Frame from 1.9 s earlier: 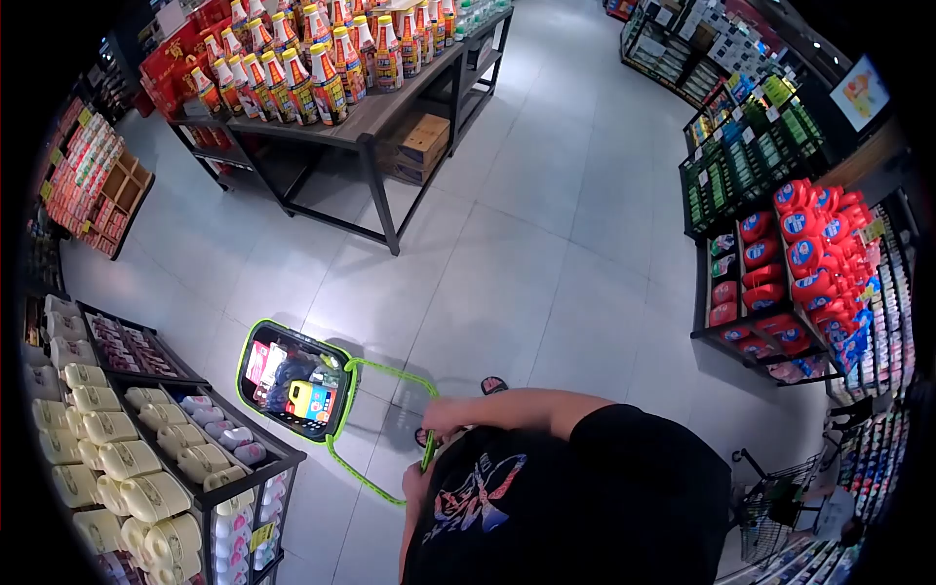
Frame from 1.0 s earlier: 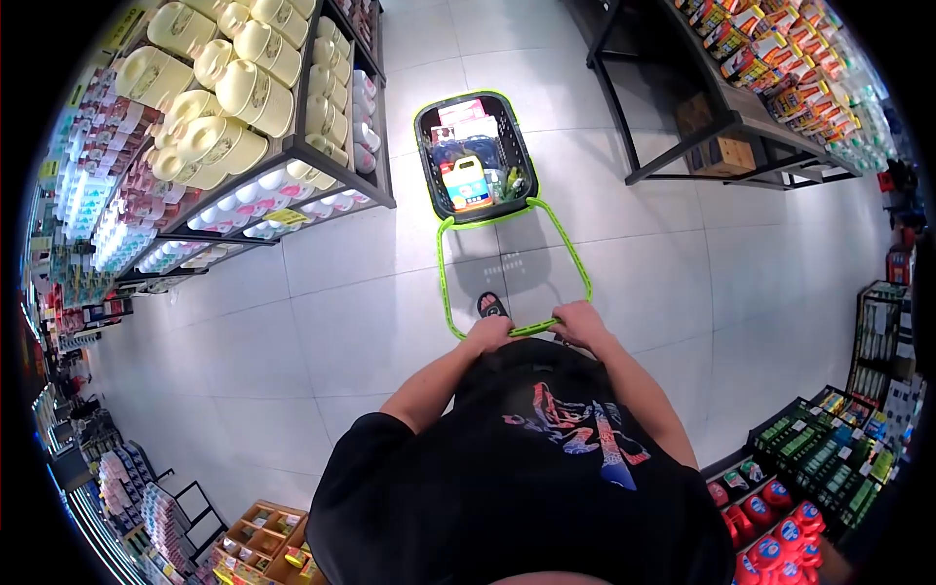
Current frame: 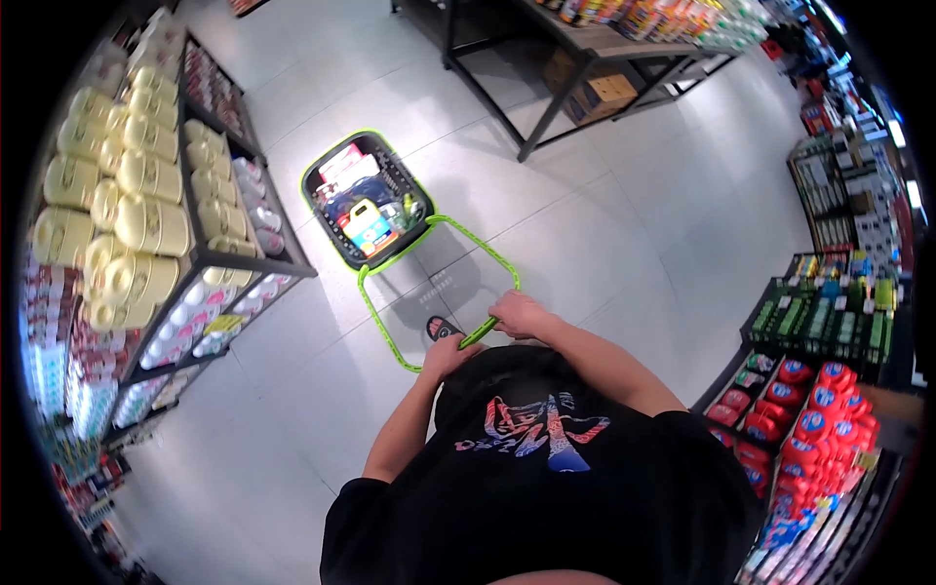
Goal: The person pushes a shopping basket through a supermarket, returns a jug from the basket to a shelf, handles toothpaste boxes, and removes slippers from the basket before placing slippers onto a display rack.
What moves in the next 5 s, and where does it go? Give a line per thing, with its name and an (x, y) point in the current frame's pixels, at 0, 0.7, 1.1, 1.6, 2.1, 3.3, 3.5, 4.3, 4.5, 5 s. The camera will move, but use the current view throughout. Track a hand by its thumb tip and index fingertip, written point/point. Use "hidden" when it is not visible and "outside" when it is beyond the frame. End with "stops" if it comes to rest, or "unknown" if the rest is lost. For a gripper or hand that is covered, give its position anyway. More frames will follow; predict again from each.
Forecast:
black wheeled shopping basket with green handle: (369, 202) (426, 197) (485, 191) (514, 186) (591, 181) (723, 202) (735, 196) (776, 210) (784, 213) (790, 209)
left hand: (480, 348)/(465, 349) (492, 324)/(475, 325) (554, 281)/(545, 285) (605, 263)/(596, 272) (658, 230)/(653, 231) (734, 219)/(736, 220) (744, 212)/(747, 214) (778, 214)/(777, 214) (786, 217)/(784, 217) (798, 218)/(796, 220)
right hand: (497, 329)/(500, 319) (579, 300)/(576, 290) (644, 338)/(643, 335) (650, 320)/(647, 320) (703, 297)/(699, 298) (773, 301)/(769, 303) (789, 302)/(785, 304) (807, 277)/(805, 278) (810, 253)/(808, 255) (812, 218)/(811, 219)

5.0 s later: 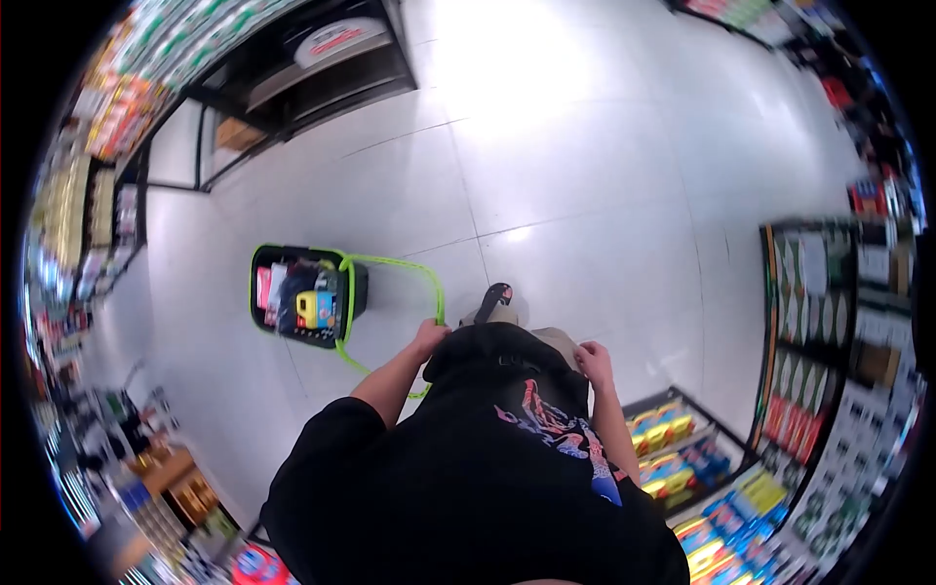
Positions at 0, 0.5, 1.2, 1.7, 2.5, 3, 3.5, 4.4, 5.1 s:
black wheeled shopping basket with green handle: (304, 297) (297, 299) (472, 382) (524, 383) (518, 351) stops
yellow detergent jug with blue label and red cap: (316, 309) (316, 309) (316, 309) (316, 309) (523, 335) (523, 337) (546, 335) (693, 410) (730, 435)
left hand: (447, 329)/(446, 332) (432, 327)/(447, 340) (623, 354)/(628, 363) (676, 352)/(685, 357) (655, 341)/(658, 343) (541, 350)/(539, 359) (591, 363)/(575, 391) (723, 404)/(708, 413) (741, 418)/(722, 433)
right hand: (574, 350)/(575, 348) (564, 217)/(565, 219) (617, 312)/(609, 306) (644, 328)/(638, 327) (519, 340)/(512, 336) (523, 342)/(518, 340) (550, 341)/(540, 339) (679, 383)/(676, 388) (742, 399)/(719, 415)

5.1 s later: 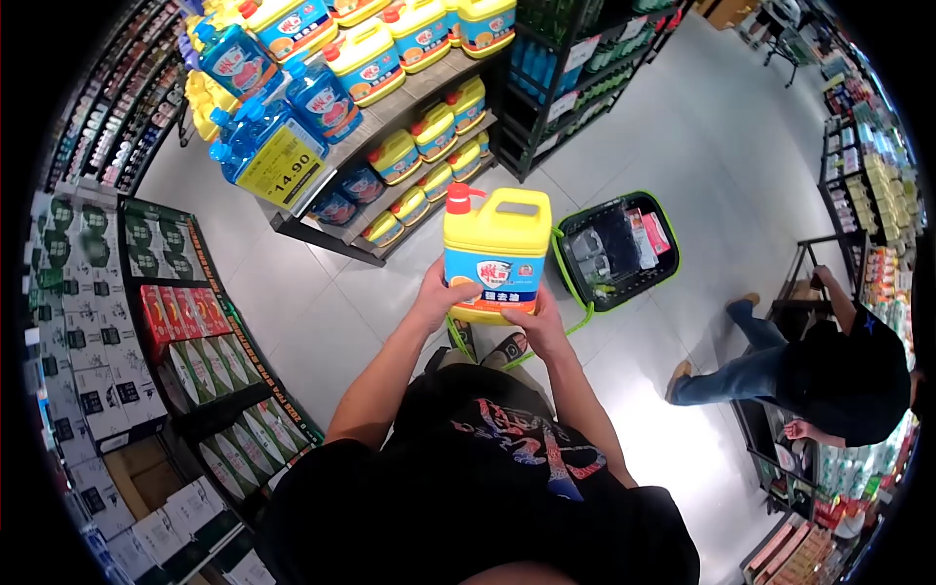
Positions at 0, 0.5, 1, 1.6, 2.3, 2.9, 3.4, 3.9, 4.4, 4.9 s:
yellow detergent jug with blue label and red cap: (494, 254) (482, 195) (437, 63) (434, 47) (435, 48) (425, 48) stops
left hand: (480, 289)/(476, 253) (472, 231)/(468, 197) (434, 80)/(414, 65) (437, 63)/(409, 55) (435, 71)/(410, 67) (449, 243)/(462, 221) (453, 247)/(463, 229) (466, 306)/(487, 292) (475, 303)/(481, 290) (473, 290)/(475, 279)
right hand: (503, 314)/(510, 275) (493, 258)/(501, 226) (463, 244)/(472, 234) (445, 150)/(454, 144) (456, 205)/(472, 203) (462, 324)/(476, 319) (448, 333)/(451, 339) (489, 334)/(497, 339) (491, 333)/(503, 339) (487, 325)/(500, 330)

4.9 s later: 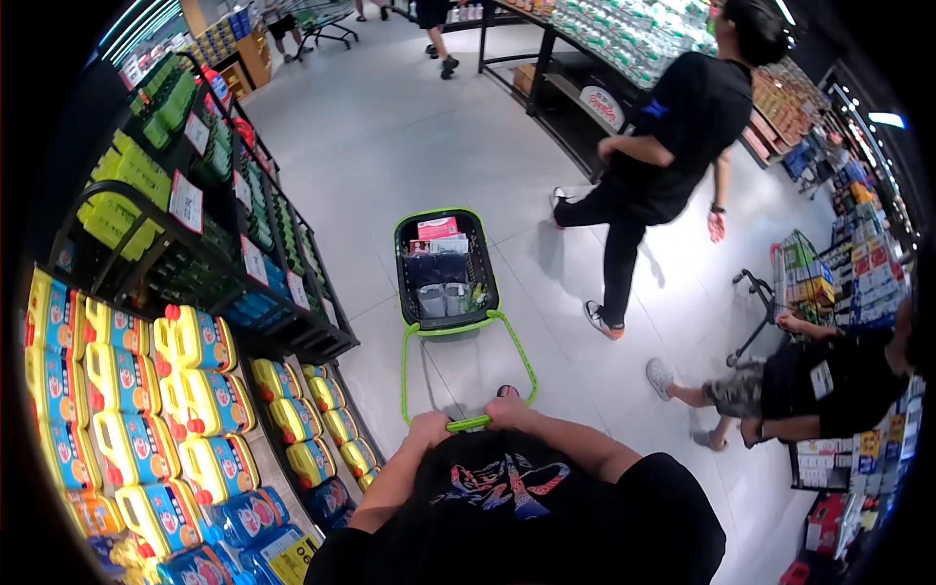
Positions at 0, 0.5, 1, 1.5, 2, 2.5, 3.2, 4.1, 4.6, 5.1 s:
black wheeled shopping basket with green handle: (446, 272) (442, 266) (447, 237) (451, 219) (440, 198) (427, 155) (432, 110) (438, 63) (447, 54) (452, 42)
left hand: (455, 434)/(444, 428) (447, 424)/(437, 420) (446, 382)/(438, 380) (443, 359)/(436, 356) (436, 320)/(428, 318) (409, 238)/(406, 239) (404, 161)/(403, 163) (424, 71)/(416, 79) (442, 60)/(434, 68) (432, 50)/(427, 53)
right hand: (490, 427)/(497, 415) (484, 416)/(489, 409) (488, 372)/(489, 368) (488, 349)/(491, 343) (478, 306)/(478, 309) (446, 236)/(452, 236) (440, 157)/(442, 156) (454, 77)/(455, 80) (468, 62)/(468, 65) (454, 50)/(456, 53)

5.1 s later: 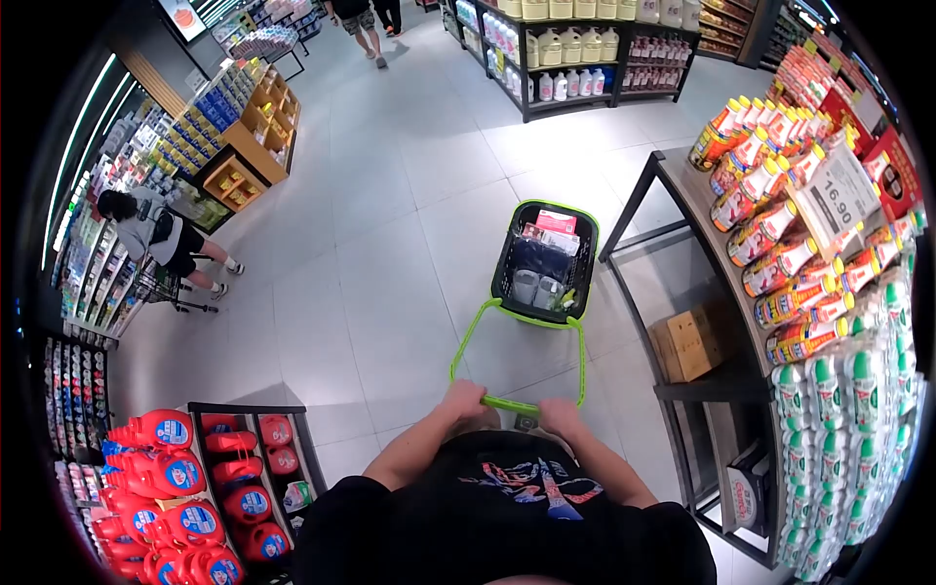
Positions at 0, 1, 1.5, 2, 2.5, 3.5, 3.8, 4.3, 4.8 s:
black wheeled shopping basket with green handle: (546, 263) (559, 140) (584, 110) (596, 91) (606, 74) (658, 75) (669, 75) (685, 73) (705, 79)
left hand: (490, 412)/(478, 403) (485, 215)/(484, 212) (494, 149)/(495, 148) (511, 117)/(513, 117) (535, 94)/(534, 95) (592, 81)/(589, 81) (609, 79)/(606, 80) (635, 76)/(633, 79) (657, 77)/(654, 79)
right hand: (539, 417)/(545, 414) (531, 238)/(536, 242) (517, 162)/(524, 173) (530, 124)/(536, 133) (549, 101)/(554, 110) (611, 88)/(613, 93) (627, 91)/(629, 95) (654, 89)/(655, 92) (673, 91)/(676, 95)

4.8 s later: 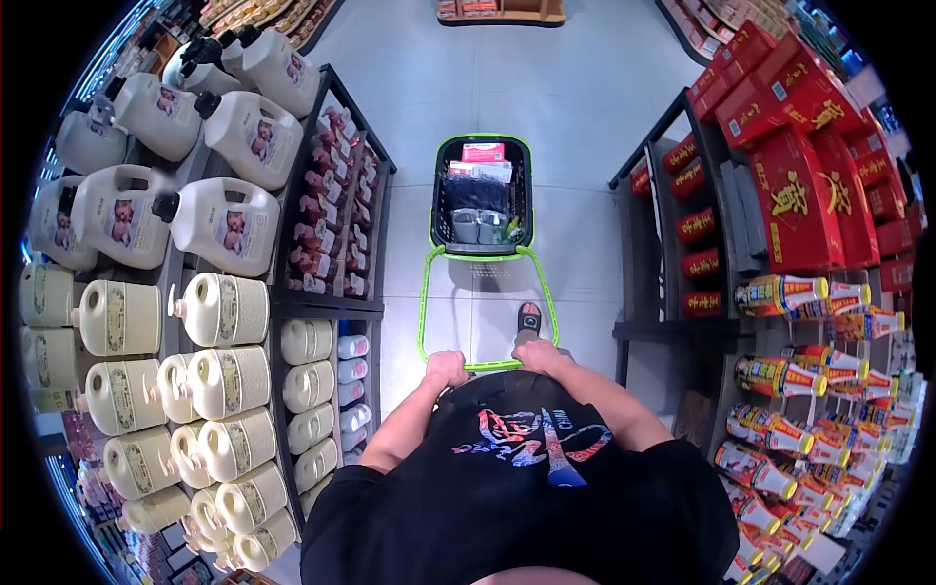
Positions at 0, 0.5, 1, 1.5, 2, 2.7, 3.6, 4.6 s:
black wheeled shopping basket with green handle: (484, 196) (491, 155) (485, 150) (480, 152) (472, 159) (448, 229) (471, 320) (520, 427)
left hand: (465, 374)/(456, 367) (469, 319)/(459, 314) (469, 314)/(454, 308) (465, 315)/(453, 309) (460, 323)/(450, 316) (455, 354)/(452, 352) (491, 440)/(486, 434) (521, 537)/(512, 534)
right hand: (519, 370)/(521, 360) (530, 316)/(527, 310) (521, 310)/(520, 303) (519, 313)/(518, 305) (512, 321)/(513, 309) (517, 341)/(524, 334) (533, 433)/(539, 425) (556, 529)/(558, 516)

